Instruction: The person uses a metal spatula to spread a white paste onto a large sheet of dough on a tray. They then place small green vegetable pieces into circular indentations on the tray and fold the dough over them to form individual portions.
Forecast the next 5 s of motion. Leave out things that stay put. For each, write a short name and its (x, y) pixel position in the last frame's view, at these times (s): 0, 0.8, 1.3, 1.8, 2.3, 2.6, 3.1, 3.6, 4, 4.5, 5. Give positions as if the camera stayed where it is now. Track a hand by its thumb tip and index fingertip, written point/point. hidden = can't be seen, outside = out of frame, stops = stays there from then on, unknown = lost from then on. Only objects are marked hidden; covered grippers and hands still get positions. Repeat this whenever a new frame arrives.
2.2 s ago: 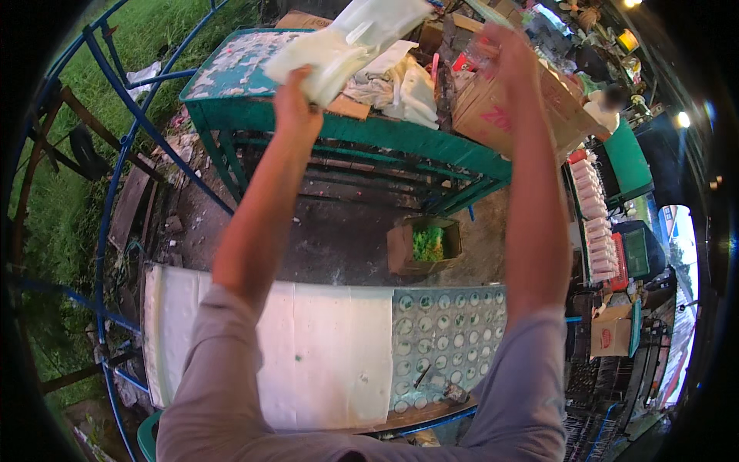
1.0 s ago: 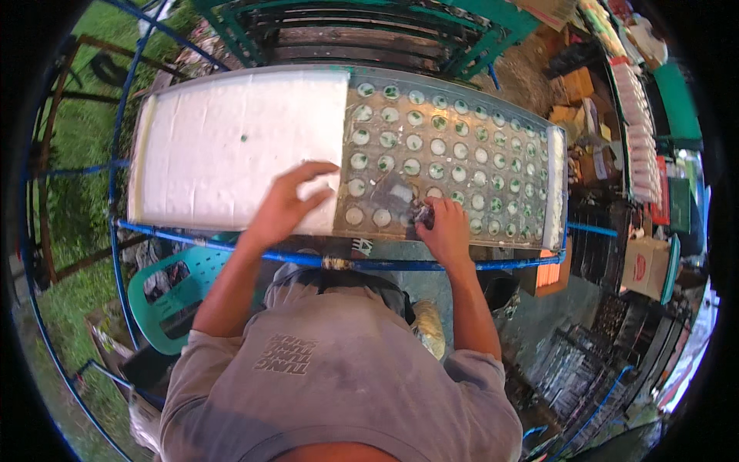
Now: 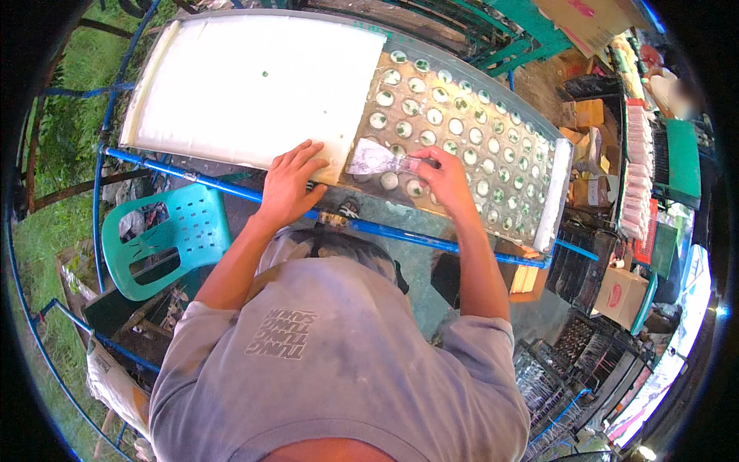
metal scraper with dark handle: (387, 161) (381, 158) (370, 178) (339, 161) (384, 161) (371, 151) (378, 165) (366, 131) (386, 113) (406, 94) (416, 85)
left hand: (319, 187)/(324, 164) (320, 184)/(325, 161) (321, 188)/(326, 155) (322, 187)/(330, 146) (320, 191)/(333, 153) (324, 192)/(333, 153) (322, 189)/(325, 149) (321, 189)/(323, 150) (319, 190)/(322, 154) (317, 190)/(317, 158) (315, 193)/(317, 161)
right hand: (413, 165)/(413, 159) (403, 162)/(406, 155) (388, 181)/(390, 175) (343, 164)/(348, 157) (411, 172)/(414, 169) (386, 152)/(391, 148) (401, 161)/(404, 161) (369, 118)/(373, 120) (399, 105)/(403, 107) (422, 88)/(426, 91) (433, 77)/(437, 81)

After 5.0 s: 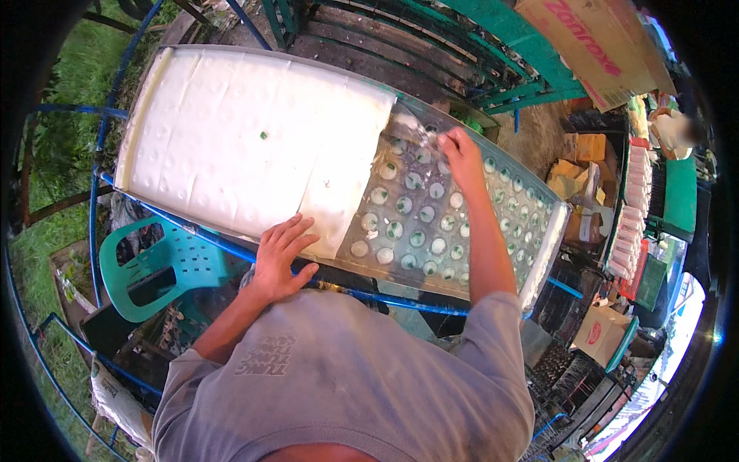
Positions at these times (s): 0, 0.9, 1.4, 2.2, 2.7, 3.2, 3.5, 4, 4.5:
metal scraper with dark handle: (418, 133) (432, 170) (401, 190) (401, 190) (399, 177) (397, 163) (397, 186) (342, 222) (351, 207)
white rectangular slab: (344, 171) (362, 179) (388, 160) hidden outside hidden hidden hidden hidden
left hand: (312, 266)/(315, 236) (372, 148)/(374, 136) (417, 90)/(419, 87) unknown
right hand: (438, 139)/(441, 142) (437, 181)/(450, 168) (351, 223)/(351, 188) outside (344, 125)/(343, 114) (405, 204)/(415, 183) (403, 228)/(412, 208) (349, 251)/(351, 229) (354, 241)/(365, 223)

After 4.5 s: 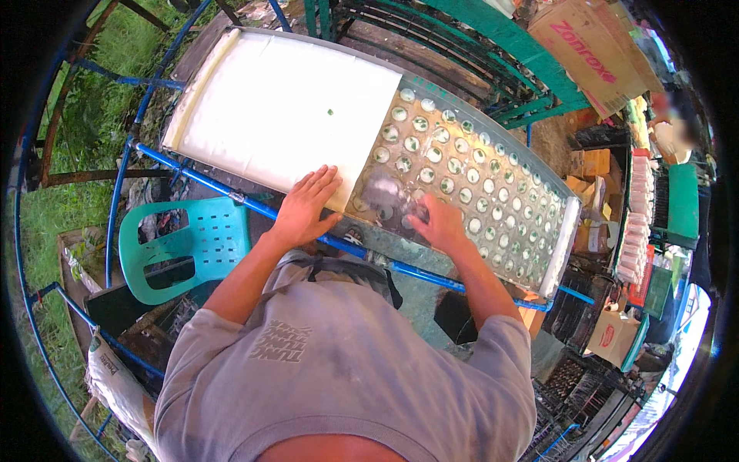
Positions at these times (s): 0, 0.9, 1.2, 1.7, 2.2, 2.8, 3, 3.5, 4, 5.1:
metal scraper with dark handle: (393, 196) (387, 173) (391, 158) (386, 142) (395, 125) (394, 101) (406, 104) (424, 165) stops
white rectangular slab: (346, 129) (346, 129) (346, 129) (346, 129) (346, 129) (346, 129) (356, 124) (374, 116) (386, 95) hidden
left hand: (336, 216)/(339, 177) (340, 210)/(335, 167) (374, 185)/(369, 142) (362, 169)/(362, 126) (361, 151)/(364, 111) (366, 124)/(364, 85) (360, 90)/(345, 64) (363, 109)/(366, 100) (399, 29)/(403, 36) (285, 76)/(287, 68)
right hand: (403, 217)/(414, 203) (397, 183)/(408, 166) (396, 163)/(409, 149) (380, 145)/(389, 127) (389, 132)/(402, 117) (386, 109)/(397, 91) (397, 112)/(409, 93) (403, 188)/(437, 150) (366, 178)/(362, 156) (429, 192)/(441, 171)

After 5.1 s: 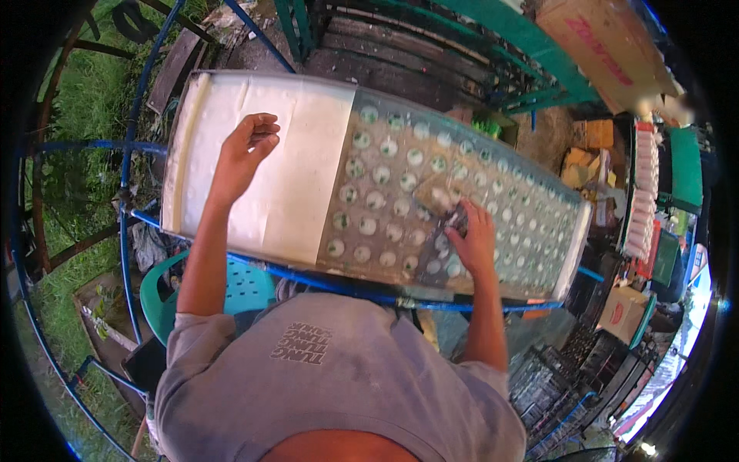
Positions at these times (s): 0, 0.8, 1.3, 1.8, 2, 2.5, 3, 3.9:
metal scraper with dark handle: (445, 206) (368, 252) (366, 242) (371, 220) (346, 196) (341, 195) (379, 165) (355, 140)
left hand: (275, 138)/(274, 123) (299, 254)/(295, 236) (286, 236)/(287, 215) (282, 238)/(285, 213) (286, 237)/(287, 214) (282, 238)/(283, 215) (283, 237)/(288, 217) (279, 237)/(281, 218)
right hand: (448, 230)/(458, 206) (389, 264)/(391, 247) (383, 259)/(392, 243) (381, 239)/(393, 224) (342, 207)/(354, 188) (332, 205)/(344, 183) (391, 182)/(408, 161) (355, 153)/(362, 132)

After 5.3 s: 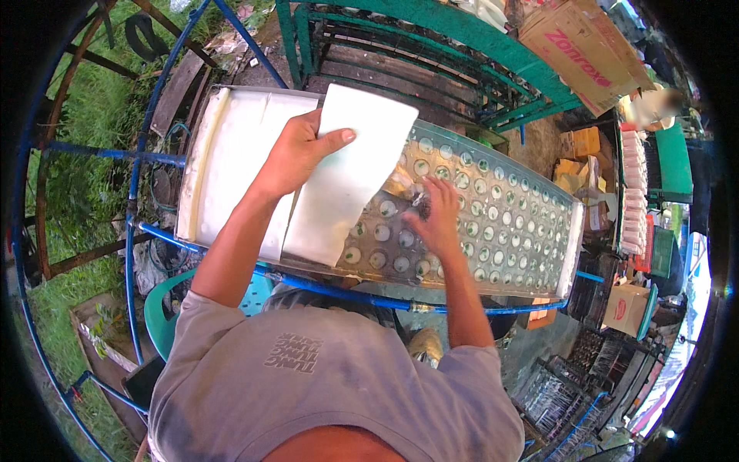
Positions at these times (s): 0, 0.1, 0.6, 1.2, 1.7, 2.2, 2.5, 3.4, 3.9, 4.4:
metal scraper with dark handle: (406, 191) (406, 191) (406, 191) (406, 191) (406, 191) (346, 213) (324, 241) (315, 229) (331, 198) (341, 169)
white rectangular slab: (346, 173) (369, 159) (362, 174) outside stops
left hand: (356, 133)/(357, 124) (379, 132)/(378, 119) (362, 93)/(363, 93) outside (267, 136)/(268, 117) (293, 250)/(289, 220) (280, 248)/(274, 219) (279, 237)/(270, 202) (274, 230)/(270, 193) (291, 188)/(283, 152)
right hand: (403, 208)/(423, 176) (371, 224)/(380, 184) (373, 241)/(361, 212) outside (402, 225)/(412, 196) (378, 243)/(382, 215) (346, 259)/(345, 237) (329, 243)/(338, 227) (348, 215)/(360, 197) (350, 182)/(363, 168)

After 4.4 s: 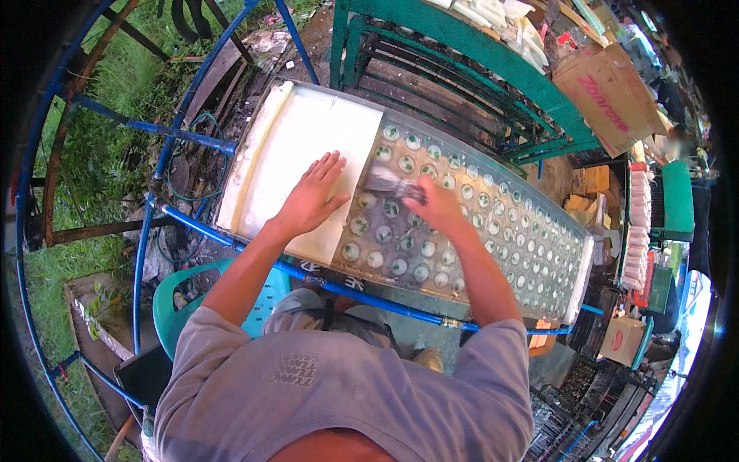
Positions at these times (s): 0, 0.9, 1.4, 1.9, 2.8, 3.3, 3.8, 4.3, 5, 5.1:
metal scraper with dark handle: (393, 185) (387, 144) (411, 196) (398, 209) (376, 234) (374, 221) (336, 232) (305, 233) (338, 231) (325, 222)
white rectangular slab: (335, 179) (336, 175) (350, 172) (385, 152) outside stops
left hand: (346, 196)/(341, 160) (343, 131)/(329, 101) (360, 140)/(358, 132) (394, 76)/(396, 81) (306, 99)/(307, 97) (282, 215)/(273, 193) (282, 237)/(272, 213) (275, 238)/(266, 212) (260, 231)/(256, 212) (261, 229)/(258, 210)
right hand: (401, 198)/(414, 186) (380, 153)/(395, 134) (404, 220)/(424, 188) (390, 199)/(392, 173) (442, 153)/(437, 152) (395, 252)/(405, 228) (363, 254)/(365, 235) (314, 245)/(320, 231) (360, 252)/(366, 230) (335, 238)/(343, 217)

